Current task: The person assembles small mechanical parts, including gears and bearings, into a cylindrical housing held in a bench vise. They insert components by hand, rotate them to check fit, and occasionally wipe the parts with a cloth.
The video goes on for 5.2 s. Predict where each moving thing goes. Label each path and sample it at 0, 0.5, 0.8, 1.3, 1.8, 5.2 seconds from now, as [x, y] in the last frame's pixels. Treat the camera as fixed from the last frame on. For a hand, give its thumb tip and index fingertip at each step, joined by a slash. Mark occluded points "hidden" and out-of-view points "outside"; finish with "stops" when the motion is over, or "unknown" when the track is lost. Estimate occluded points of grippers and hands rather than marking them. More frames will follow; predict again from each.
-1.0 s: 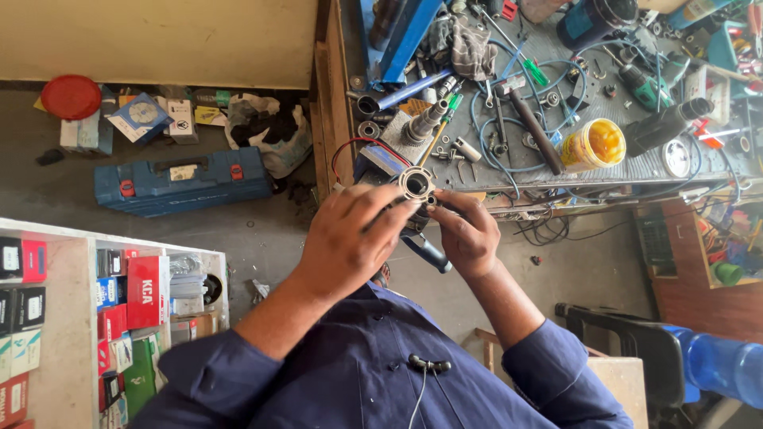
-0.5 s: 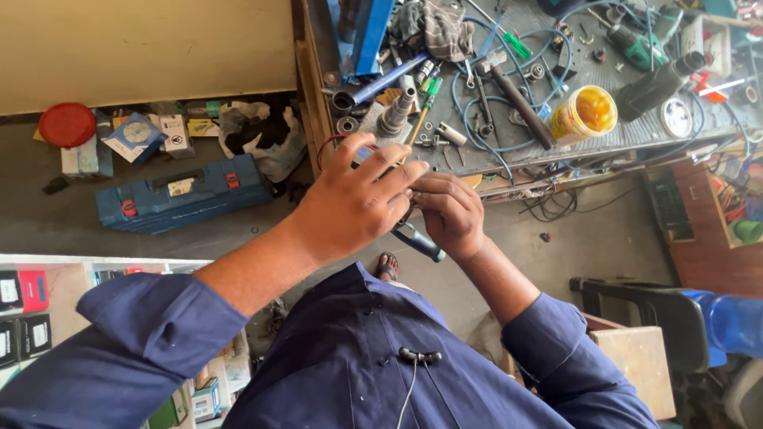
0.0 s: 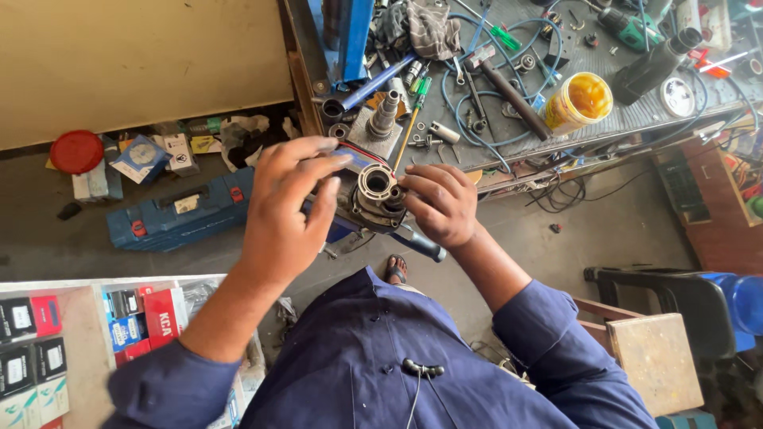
small metal gear with shaft: [397, 193] [464, 193] [470, 206] [473, 195] [477, 178] hidden
left hand: [336, 181]/[343, 159] [362, 243]/[364, 219] [371, 264]/[367, 241] [352, 262]/[373, 204] [383, 262]/[378, 207] unknown
right hand: [407, 197]/[407, 196] [473, 189]/[479, 181] [478, 202]/[484, 194] [479, 190]/[480, 185] [479, 172]/[477, 165] [537, 55]/[524, 26]

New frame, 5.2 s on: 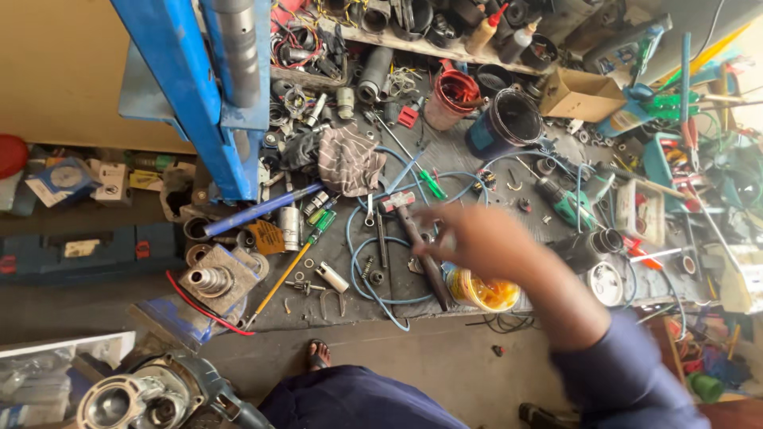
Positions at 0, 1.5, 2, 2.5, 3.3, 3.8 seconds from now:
grey-brown striped cloth: [349, 161] [361, 362] [298, 398] [236, 390] outside [251, 406]
right hand: [418, 248]/[417, 209] [350, 415]/[339, 409] [343, 387]/[347, 390] [311, 373]/[291, 363] outside [198, 390]/[209, 374]

